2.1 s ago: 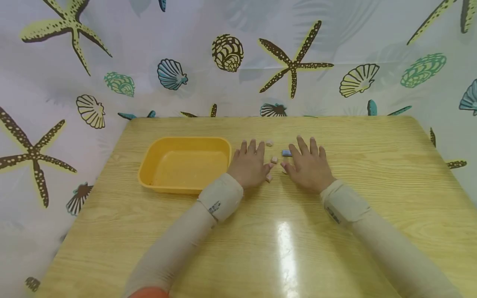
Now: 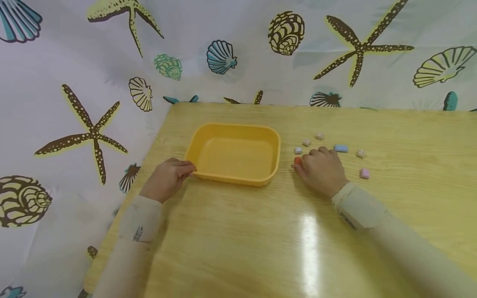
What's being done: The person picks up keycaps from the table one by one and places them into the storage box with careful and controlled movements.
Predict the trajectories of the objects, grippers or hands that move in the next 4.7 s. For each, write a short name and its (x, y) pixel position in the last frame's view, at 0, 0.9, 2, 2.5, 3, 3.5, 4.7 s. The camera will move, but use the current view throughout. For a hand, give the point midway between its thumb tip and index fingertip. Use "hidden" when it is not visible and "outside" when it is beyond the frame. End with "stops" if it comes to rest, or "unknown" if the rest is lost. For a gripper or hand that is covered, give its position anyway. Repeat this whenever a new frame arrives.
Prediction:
red keycap: (297, 161) (294, 155) (245, 153) (253, 166) stops
right hand: (300, 167) (298, 158) (252, 155) (256, 149) (289, 139) (336, 143) (338, 150)

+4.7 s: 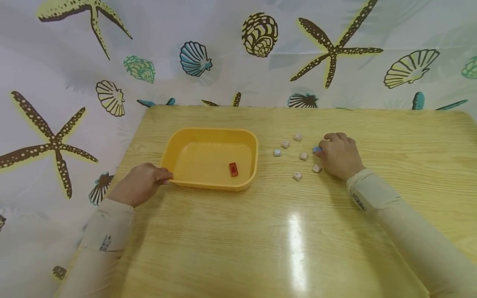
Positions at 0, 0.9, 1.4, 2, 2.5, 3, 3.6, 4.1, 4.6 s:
blue keycap: (317, 150) (292, 144) (251, 143) (238, 147) (237, 157) (240, 155) stops
right hand: (316, 151) (294, 144) (254, 144) (240, 148) (242, 151) (263, 142) (314, 138) (333, 158) (338, 172)

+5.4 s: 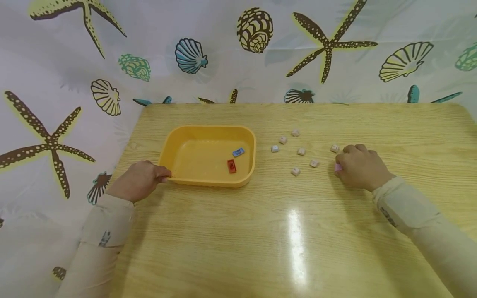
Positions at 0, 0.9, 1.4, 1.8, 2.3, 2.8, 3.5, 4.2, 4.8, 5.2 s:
pink keycap: (338, 167) (296, 149) (252, 145) (241, 151) (243, 159) stops
right hand: (336, 168) (297, 150) (253, 144) (244, 148) (252, 148) (259, 144) (275, 144) (274, 149) stops

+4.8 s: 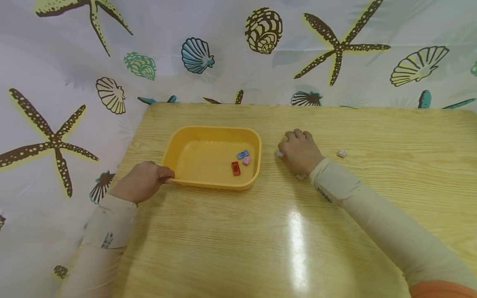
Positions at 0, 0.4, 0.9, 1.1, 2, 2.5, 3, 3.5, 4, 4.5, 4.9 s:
white keycap: (280, 154) (282, 155) (280, 148) (275, 145) (239, 157) stops
right hand: (281, 154) (282, 153) (281, 148) (276, 146) (243, 149) (257, 146) (292, 142) (314, 142) (317, 153) (317, 169) (322, 166)

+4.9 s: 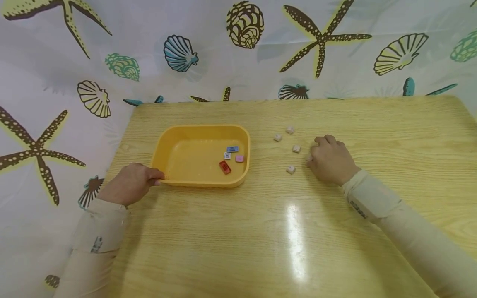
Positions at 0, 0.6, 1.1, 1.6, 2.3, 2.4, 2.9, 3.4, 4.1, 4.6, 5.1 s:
beige keycap: (309, 160) (306, 157) (291, 148) (232, 139) (197, 152) stops
right hand: (311, 159) (309, 160) (293, 152) (236, 141) (238, 143) (241, 142) (271, 138) (317, 139) (332, 145) (330, 146) (327, 145)

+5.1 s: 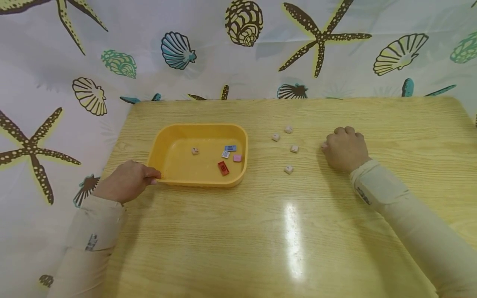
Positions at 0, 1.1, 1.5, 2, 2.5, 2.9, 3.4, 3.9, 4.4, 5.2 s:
beige keycap: (324, 147) (242, 136) (232, 152) (239, 156) stops
beige keycap: (294, 149) (294, 149) (294, 149) (294, 149) (294, 149) (294, 149) (295, 149) (294, 150) (293, 150) (252, 140)
right hand: (325, 145) (246, 136) (238, 142) (256, 139) (284, 135) (297, 140) (295, 149) (296, 149) (294, 149) (255, 140)

